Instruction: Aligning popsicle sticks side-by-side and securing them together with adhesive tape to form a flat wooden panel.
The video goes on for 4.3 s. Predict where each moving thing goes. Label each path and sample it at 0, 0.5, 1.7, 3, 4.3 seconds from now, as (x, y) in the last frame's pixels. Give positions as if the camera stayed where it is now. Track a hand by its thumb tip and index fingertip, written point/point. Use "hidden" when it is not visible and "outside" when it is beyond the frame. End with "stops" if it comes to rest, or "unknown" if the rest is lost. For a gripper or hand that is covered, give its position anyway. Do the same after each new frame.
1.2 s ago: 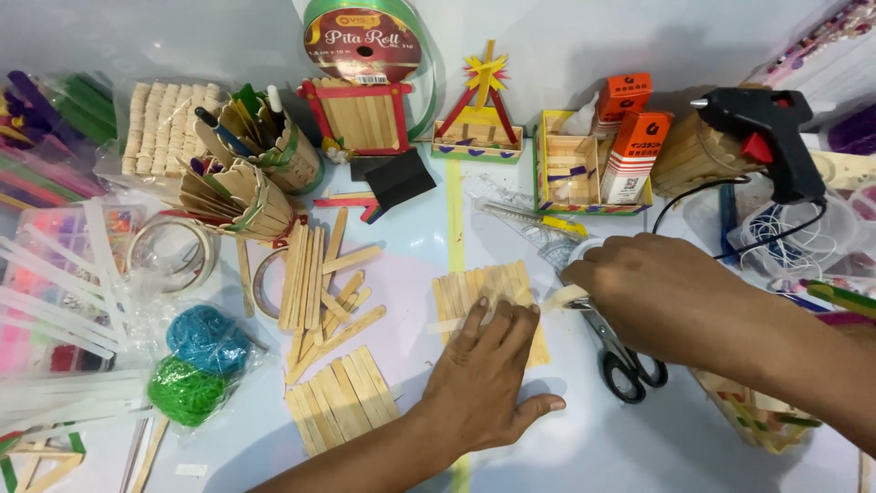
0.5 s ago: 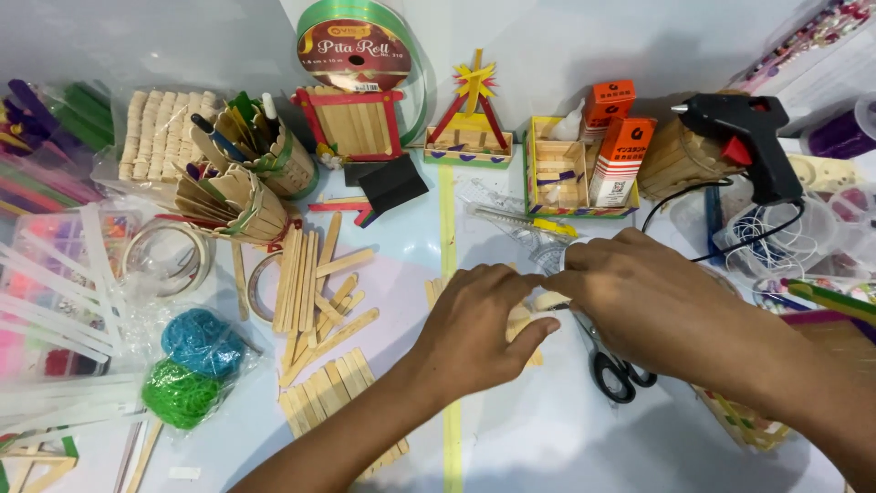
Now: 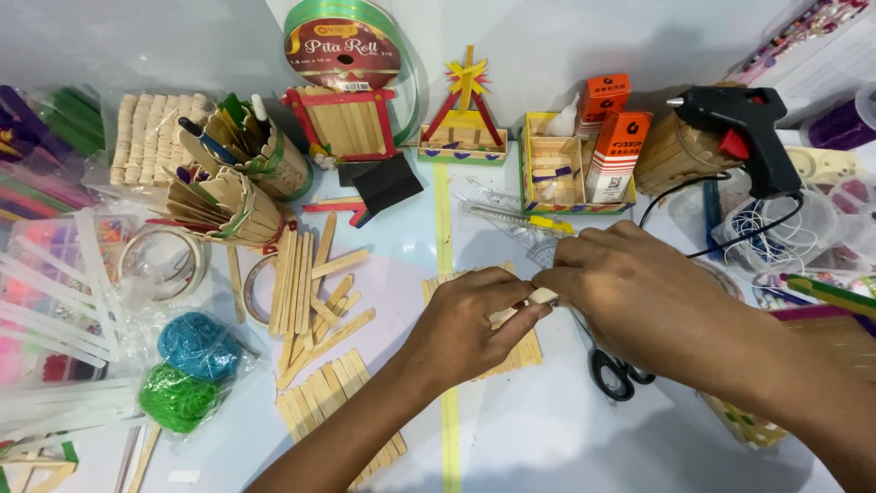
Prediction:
cream masking tape roll: (554, 289) (572, 270) (576, 265) (580, 265) (588, 266)
black-handled scissors: (601, 353) (601, 353) (604, 375) (564, 381) (551, 372)
left hand: (542, 310)/(539, 300) (538, 300)/(541, 287) (537, 295)/(541, 273) (542, 295)/(545, 272) (548, 292)/(548, 291)
right hand: (574, 299)/(543, 296) (614, 305)/(612, 262) (614, 411)/(603, 381) (557, 420)/(565, 380) (546, 399)/(552, 369)

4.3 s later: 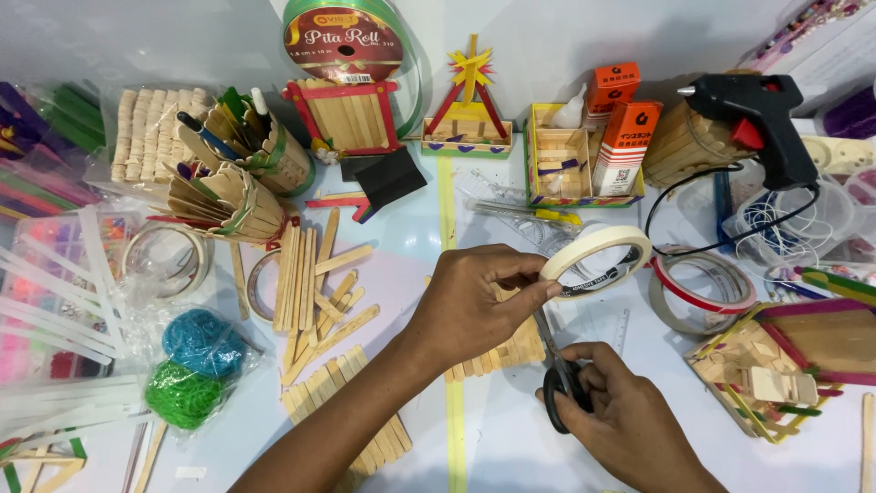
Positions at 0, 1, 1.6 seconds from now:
cream masking tape roll: (597, 260) (585, 234) (416, 214)
black-handled scissors: (558, 367) (579, 357) (605, 345)
left hand: (556, 287)/(555, 285) (546, 272)/(546, 247) (397, 239)/(397, 241)
right hand: (553, 395)/(559, 364) (576, 388)/(577, 354) (605, 383)/(615, 344)

